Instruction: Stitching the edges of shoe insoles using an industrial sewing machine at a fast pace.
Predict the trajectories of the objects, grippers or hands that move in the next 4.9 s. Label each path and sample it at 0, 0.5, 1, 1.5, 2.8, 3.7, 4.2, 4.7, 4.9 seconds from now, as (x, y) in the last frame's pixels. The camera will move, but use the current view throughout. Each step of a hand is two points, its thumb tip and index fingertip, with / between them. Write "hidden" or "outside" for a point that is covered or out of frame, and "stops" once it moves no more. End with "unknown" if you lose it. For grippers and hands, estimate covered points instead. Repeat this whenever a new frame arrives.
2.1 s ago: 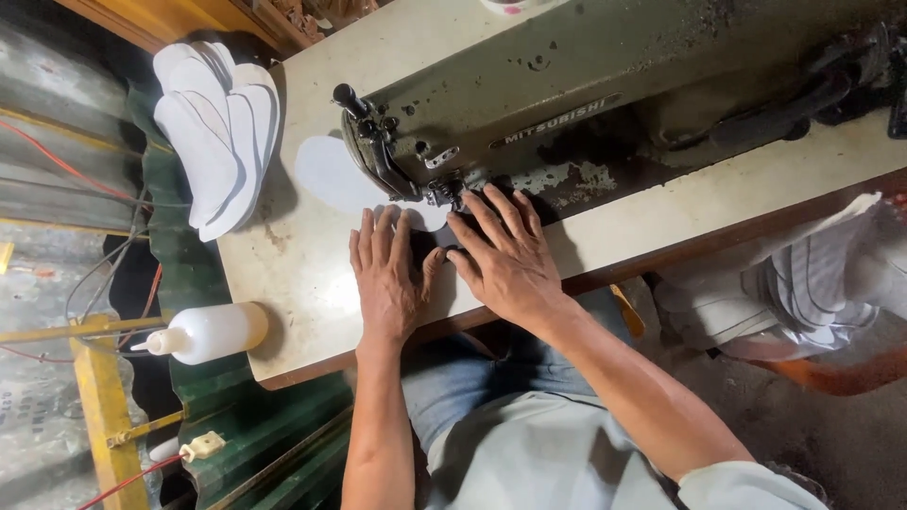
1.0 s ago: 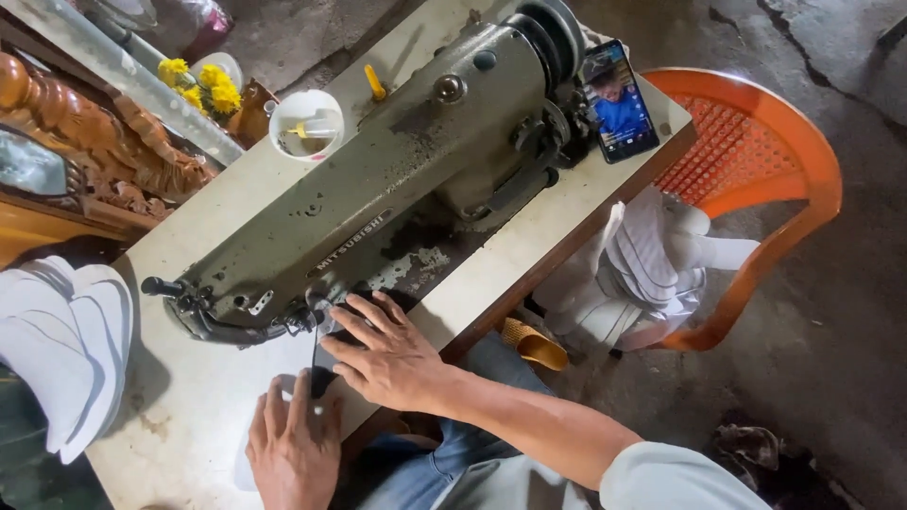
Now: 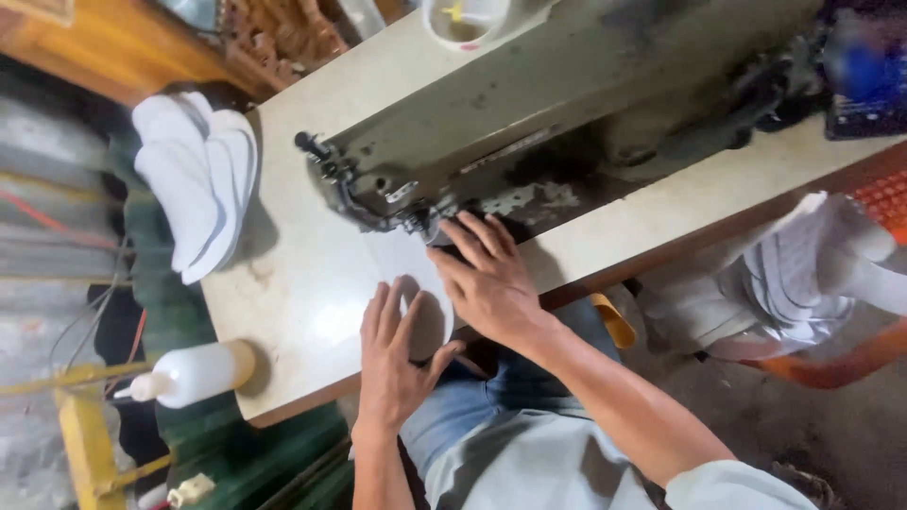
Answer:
white shoe insole: (401, 279) (400, 269) (411, 252) (408, 237) (367, 191) (350, 184) (350, 184) (350, 184) (360, 173)
white shoe insole: hidden hidden hidden hidden (845, 281) (428, 343) (415, 313) (412, 307) (407, 299)
left hand: (459, 345)/(422, 291) (445, 343)/(414, 301) (425, 320)/(415, 283) (418, 313)/(403, 279) (386, 275)/(378, 249) (389, 316)/(401, 282) (378, 298)/(395, 263) (356, 272)/(347, 226) (364, 248)/(370, 224)
right hand: (442, 268)/(428, 250) (443, 272)/(424, 252) (447, 277)/(435, 258) (656, 323)/(652, 317) (775, 315)/(838, 328) (452, 399)/(458, 328) (450, 323)/(414, 305) (456, 304)/(420, 291) (461, 305)/(417, 288)

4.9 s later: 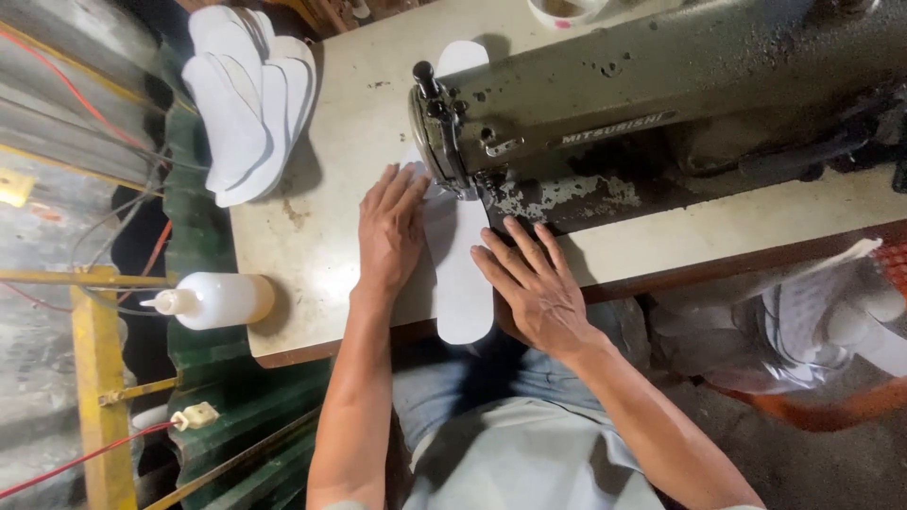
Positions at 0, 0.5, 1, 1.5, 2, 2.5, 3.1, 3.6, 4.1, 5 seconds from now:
white shoe insole: (437, 122) (228, 81) (237, 123) stops
white shoe insole: (459, 259) (454, 243) (456, 235) (458, 224) (451, 209) (438, 189) (426, 162) (412, 154) (392, 185) (452, 265)
left hand: (416, 202)/(427, 179) (239, 177)/(197, 131) (480, 312)/(462, 269) (471, 296)/(455, 256) (467, 279)/(450, 246) (472, 262)/(450, 233) (466, 240)/(449, 216) (461, 229)/(449, 199) (467, 238)/(448, 204) (449, 283)/(458, 247)
right hand: (511, 275)/(472, 250) (502, 293)/(466, 249) (489, 276)/(472, 244) (489, 275)/(476, 239) (477, 264)/(475, 235) (483, 257)/(478, 230) (486, 254)/(480, 219) (487, 254)/(475, 219) (486, 256)/(473, 220) (498, 259)/(476, 228)

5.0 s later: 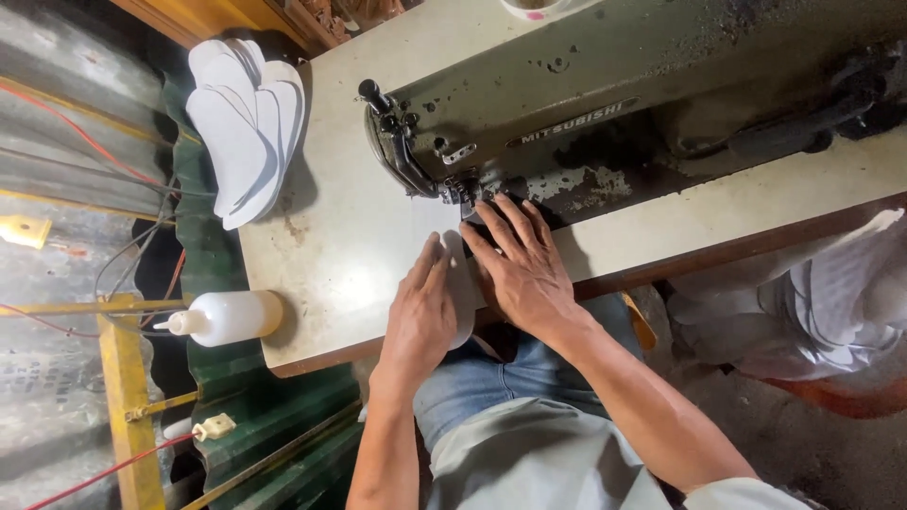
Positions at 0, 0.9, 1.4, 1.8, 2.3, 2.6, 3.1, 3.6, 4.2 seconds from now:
white shoe insole: (442, 269) (444, 236) (443, 219) (439, 204) (431, 177) (425, 162) (395, 172) (384, 214) (414, 257)
left hand: (440, 288)/(448, 250) (472, 284)/(438, 236) (456, 264)/(431, 215) (446, 246)/(424, 204) (438, 227)/(425, 198) (438, 218)/(425, 207) (441, 225)/(426, 205) (443, 239)/(429, 204) (450, 271)/(444, 236)
right hand: (488, 260)/(464, 231) (486, 248)/(466, 225) (481, 246)/(470, 224) (471, 251)/(468, 225) (466, 256)/(466, 225) stops

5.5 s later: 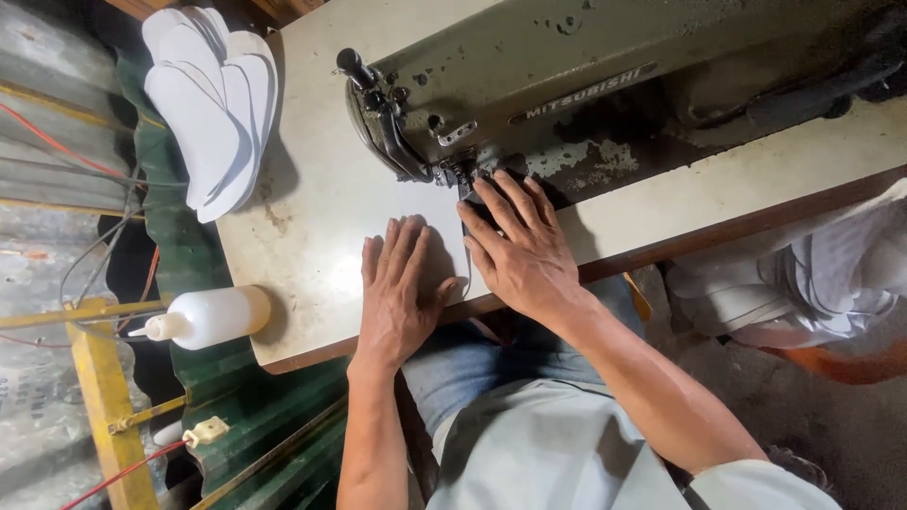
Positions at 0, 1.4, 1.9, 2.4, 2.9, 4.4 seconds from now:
white shoe insole: (435, 227) (428, 177) (411, 143) (398, 137) (384, 209) (446, 235)
left hand: (459, 282)/(431, 230) (457, 232)/(422, 187) (447, 220)/(420, 175) (443, 214)/(414, 197) (452, 239)/(421, 195) (487, 293)/(456, 234)
right hand: (465, 239)/(457, 208) (465, 235)/(462, 203) (465, 238)/(461, 200) (471, 241)/(469, 205) (472, 249)/(469, 209) (482, 232)/(467, 207)

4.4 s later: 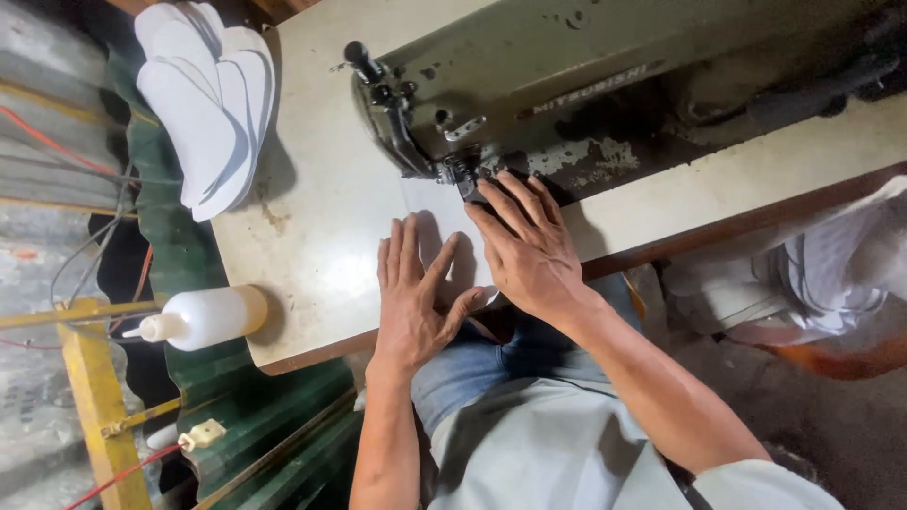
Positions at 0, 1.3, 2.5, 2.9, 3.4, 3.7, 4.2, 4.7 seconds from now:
white shoe insole: (445, 234) (436, 195) (424, 147) (422, 136) (404, 138) (383, 142) (367, 176) (380, 209)
left hand: (487, 292)/(456, 234) (451, 264)/(434, 205) (442, 233)/(418, 181) (444, 228)/(424, 183) (440, 222)/(417, 186) (438, 224)/(413, 183) (448, 237)/(416, 195) (450, 253)/(419, 216)
right hand: (482, 231)/(467, 206) (478, 244)/(475, 206) (475, 253)/(474, 207) (475, 252)/(474, 215) (465, 249)/(467, 213) (464, 249)/(467, 213) (466, 247)/(467, 211) (473, 250)/(468, 206)

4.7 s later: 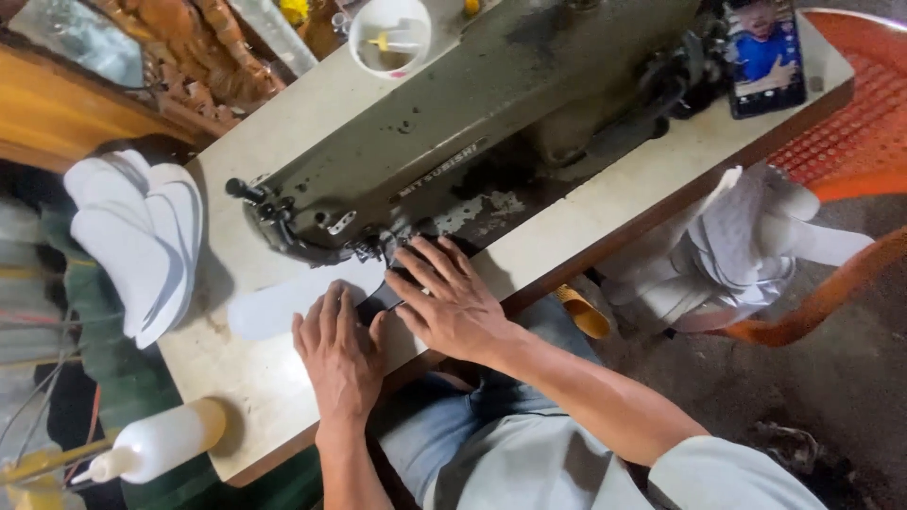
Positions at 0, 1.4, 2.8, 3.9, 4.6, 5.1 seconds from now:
white shoe insole: (306, 293) (339, 320) (368, 312) (367, 293) (364, 281) (362, 274)
left hand: (382, 317)/(346, 290) (362, 361)/(326, 336) (403, 398)/(374, 355) (409, 375)/(374, 328) (403, 360)/(368, 315) (400, 349)/(364, 306)
right hand: (399, 309)/(385, 272) (431, 313)/(416, 291) (771, 45)/outside outside (807, 10)/outside (811, 11)/outside

